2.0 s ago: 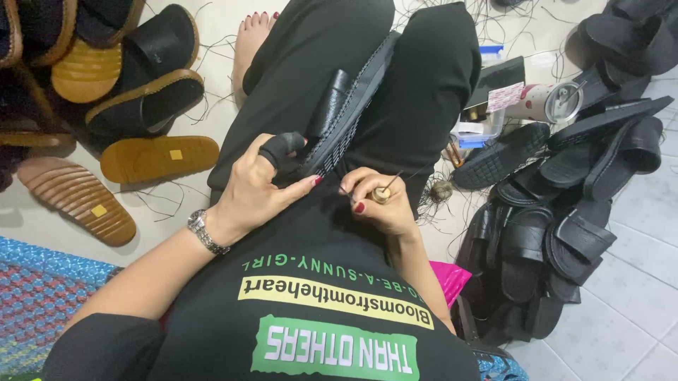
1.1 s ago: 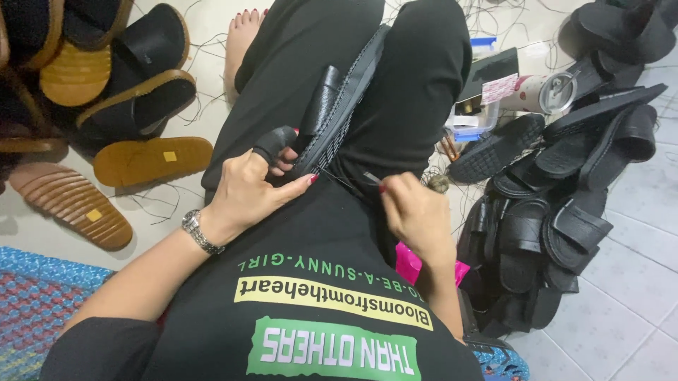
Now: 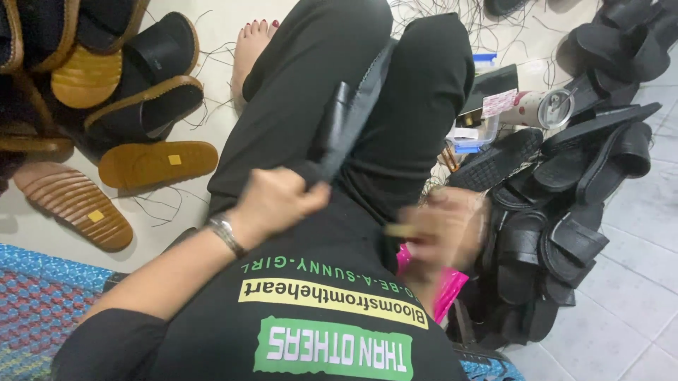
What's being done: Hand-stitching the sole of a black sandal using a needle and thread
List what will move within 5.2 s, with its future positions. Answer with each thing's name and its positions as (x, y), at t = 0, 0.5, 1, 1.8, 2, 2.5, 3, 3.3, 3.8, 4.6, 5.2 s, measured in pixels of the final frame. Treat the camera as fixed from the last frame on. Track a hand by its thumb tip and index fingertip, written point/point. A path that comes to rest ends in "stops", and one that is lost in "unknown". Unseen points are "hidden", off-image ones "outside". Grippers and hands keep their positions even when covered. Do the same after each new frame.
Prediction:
black slide sandal: (352, 114) (339, 106) (201, 66) (318, 147) (344, 143) (340, 136) (340, 142) (345, 150) (355, 151) (368, 147) (364, 151)
wooden-handled stitching awl: (400, 230) hidden hidden (438, 237) stops
red thread snips: hidden hidden (388, 185) (387, 190) (403, 192) (475, 202) (460, 183) (476, 193) (462, 188) (412, 189) (295, 159)
length of black thread: (355, 201) (359, 180) (200, 165) (313, 183) hidden hidden hidden hidden hidden (299, 191) (230, 165)
left hand: (332, 189)/(296, 198) (317, 176)/(291, 188) (65, 112)/(45, 106) (202, 115)/(197, 82) (381, 171)/(403, 140) (459, 158)/(438, 143) (454, 173)/(436, 157) (445, 120)/(470, 121) (480, 143)/(477, 199) (267, 156)/(255, 158) (256, 135)/(252, 129)
right hand: (436, 228)/(436, 223) (409, 197)/(411, 196) (440, 205)/(445, 198) (383, 198)/(387, 196) (394, 204)/(397, 200) (463, 205)/(467, 192) (444, 169)/(446, 164) (474, 196)/(484, 166) (448, 183)/(462, 168) (416, 198)/(419, 175) (302, 164)/(305, 142)

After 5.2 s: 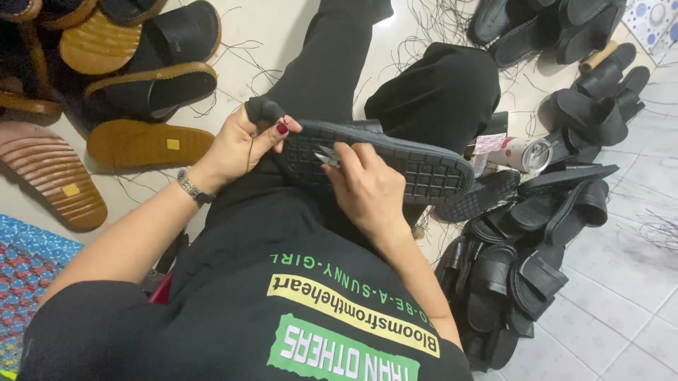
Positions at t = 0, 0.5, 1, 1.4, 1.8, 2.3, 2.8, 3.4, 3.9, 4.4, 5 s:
black slide sandal: (579, 212) (579, 212) (579, 212) (579, 212) (579, 212) hidden hidden hidden hidden hidden (645, 250)
wooden-handled stitching awl: (417, 259) (417, 259) (417, 259) (417, 259) (417, 259) hidden hidden hidden (503, 234) hidden hidden
red thread snips: (329, 158) (299, 138) (301, 137) (384, 140) (482, 199) (462, 205) (435, 188) (454, 193) (467, 197) stops
length of black thread: (250, 153) (233, 173) (238, 180) hidden hidden hidden hidden hidden hidden hidden hidden
left hand: (286, 128)/(282, 122) (281, 128)/(295, 109) (285, 144)/(299, 122) (308, 94)/(339, 40) (382, 118)/(369, 103) (335, 175)/(320, 144) (98, 37)/(46, 35) (351, 135)/(353, 85) (337, 128)/(322, 101) (357, 105)/(350, 67) (363, 99)/(364, 61)
right hand: (328, 165)/(337, 144) (301, 144)/(310, 130) (305, 139)/(310, 136) (385, 149)/(395, 137) (490, 199)/(495, 190) (484, 197)/(473, 185) (447, 176)/(441, 172) (408, 205)/(415, 196) (476, 206)/(481, 199) (454, 217)/(455, 212) (565, 235)/(570, 240)

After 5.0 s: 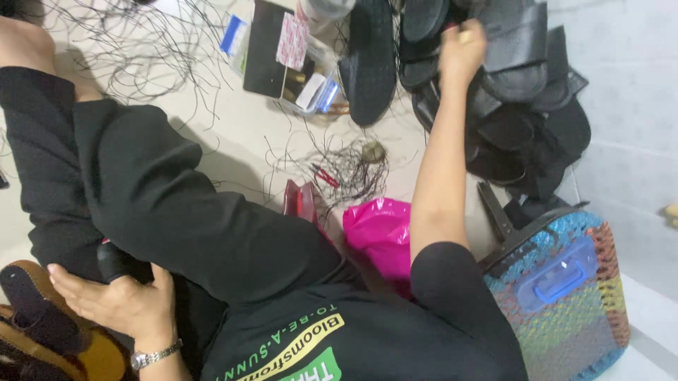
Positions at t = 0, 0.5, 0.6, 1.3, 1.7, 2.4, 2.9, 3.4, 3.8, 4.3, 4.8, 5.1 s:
black slide sandal: (482, 11) (451, 9) (451, 8) (355, 18) (120, 157) (202, 257) (207, 277) (220, 269) (199, 260) (214, 253) (199, 255) (195, 268)
wooden-handled stitching awl: hidden (451, 67) (446, 72) (389, 150) (309, 201) (258, 218) (248, 222) (265, 262) (219, 247) (285, 239) (287, 257) (305, 271)
length of black thread: hidden hidden hidden hidden hidden (192, 303) (134, 322) (159, 310) (183, 298) (220, 280) (224, 308) (125, 337)
left hand: (152, 256)/(105, 256) (147, 271)/(110, 270) (146, 271)/(109, 266) (196, 247)/(159, 216) (206, 224)/(168, 191) (155, 357)/(157, 330) outside (251, 284)/(237, 282) (221, 297)/(206, 279) (231, 291)/(166, 250) (246, 310)/(214, 297) (221, 340)/(205, 332)
right hand: (449, 42)/(460, 36) (470, 30)/(464, 42) (467, 34)/(456, 47) (391, 128)/(406, 137) (298, 194)/(286, 161) (225, 223)/(202, 194) (204, 247)/(206, 227) (224, 271)/(186, 250) (201, 275)/(154, 234) (287, 261)/(245, 260) (287, 284)/(239, 285) (292, 315)/(246, 312)

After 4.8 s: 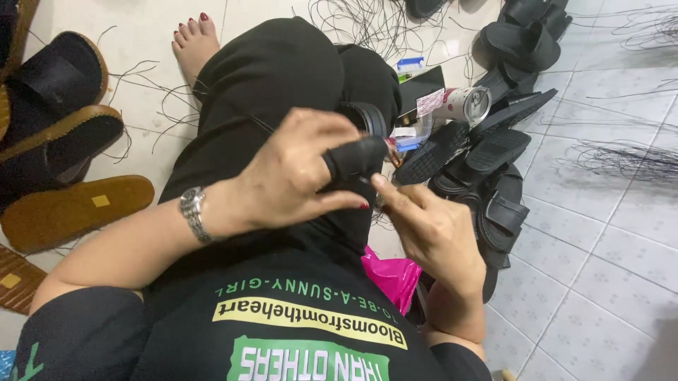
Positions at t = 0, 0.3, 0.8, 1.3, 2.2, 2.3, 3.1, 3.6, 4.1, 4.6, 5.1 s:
black slide sandal: (360, 132) (357, 138) (356, 144) (361, 150) (349, 169) (347, 168) (339, 150) (339, 150) (352, 159) (339, 154) (337, 147)
wooden-handled stitching awl: (379, 190) (386, 211) (407, 193) (401, 199) (368, 203) (366, 201) (354, 192) (344, 185) (368, 208) (395, 240) (382, 225)
length of black thread: (344, 182) (272, 132) (319, 163) (349, 177) (339, 196) (335, 196) (320, 181) (328, 184) (338, 201) stops
left hand: (361, 197)/(347, 169) (329, 201)/(350, 184) (290, 105)/(315, 85) (337, 171)/(340, 142) (330, 193)/(331, 155) (330, 192)/(336, 147) (312, 208)/(301, 199) (310, 195)/(317, 179) (328, 198)/(341, 167) (309, 192)/(320, 170) (324, 187)/(325, 154)
right hand: (390, 206)/(375, 177) (384, 228)/(367, 197) (398, 197)/(384, 170) (397, 206)/(378, 171) (372, 206)/(367, 187) (369, 204)/(365, 185) (354, 199)/(359, 183) (362, 202)/(350, 183) (386, 235)/(363, 199) (363, 234)/(375, 206) (347, 221)/(353, 217)

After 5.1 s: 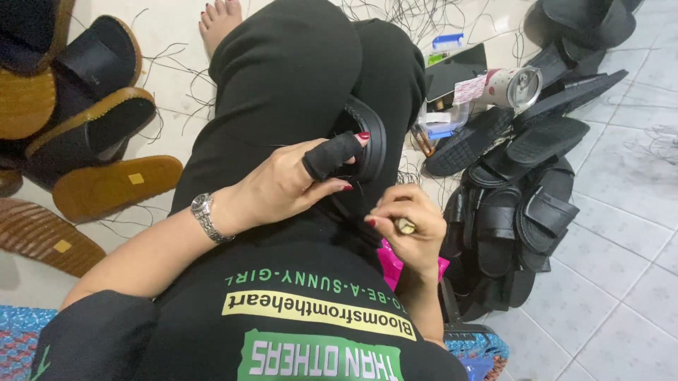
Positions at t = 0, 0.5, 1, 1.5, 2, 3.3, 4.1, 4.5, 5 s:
wooden-handled stitching awl: (405, 225) (430, 220) (394, 229) (434, 236) (570, 263) (384, 198) (405, 197) (404, 201) (375, 191)
length of black thread: (360, 196) (377, 204) (347, 201) (365, 198) (280, 134) (270, 125) (348, 174) (356, 173) (345, 178)
left hand: (345, 184)/(347, 149) (357, 189)/(357, 166) (324, 174)/(316, 169) (320, 192)/(328, 177) (134, 54)/(105, 74) (123, 32)/(109, 40) (347, 179)/(329, 156) (353, 176)/(342, 150) (338, 183)/(347, 140)
right hand: (367, 219)/(374, 215) (392, 218)/(397, 222) (355, 215)/(366, 199) (407, 247)/(396, 239) (626, 271)/(634, 267) (394, 223)/(383, 194) (396, 201)/(378, 174) (399, 210)/(381, 172) (385, 206)/(380, 177)

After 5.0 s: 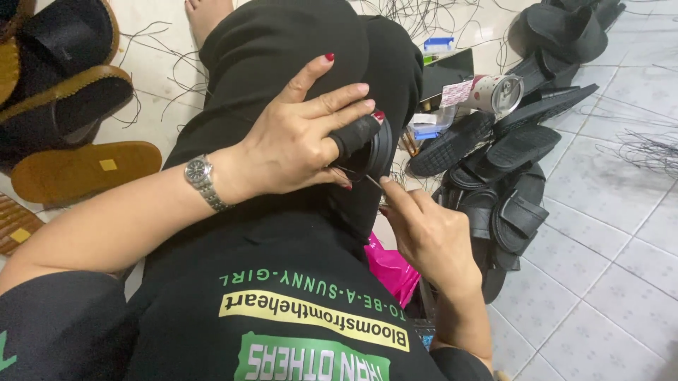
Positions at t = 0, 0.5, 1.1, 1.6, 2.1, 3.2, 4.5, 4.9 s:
black slide sandal: (369, 150) (370, 147) (367, 144) (367, 144) (360, 138) (348, 131) (355, 133) (351, 140)
wooden-handled stitching awl: (381, 188) (371, 179) (367, 184) (381, 202) (400, 221) (610, 284) (388, 195) (392, 218)
length of black thread: (352, 173) (350, 176) (342, 194) (354, 188) (360, 198) (280, 122) (342, 171) (264, 121)
left hand: (343, 177)/(357, 133) (338, 164)/(373, 123) (321, 214)/(325, 205) (335, 195)/(344, 176) (339, 180)/(347, 151) outside (343, 141)/(297, 152) (174, 70)/(161, 45)
right hand: (389, 204)/(388, 174) (378, 194)/(378, 178) (368, 195)/(374, 179) (398, 234)/(379, 199) (360, 223)/(367, 217) (604, 250)/(610, 259) (357, 180)/(359, 187) (392, 256)/(378, 232)

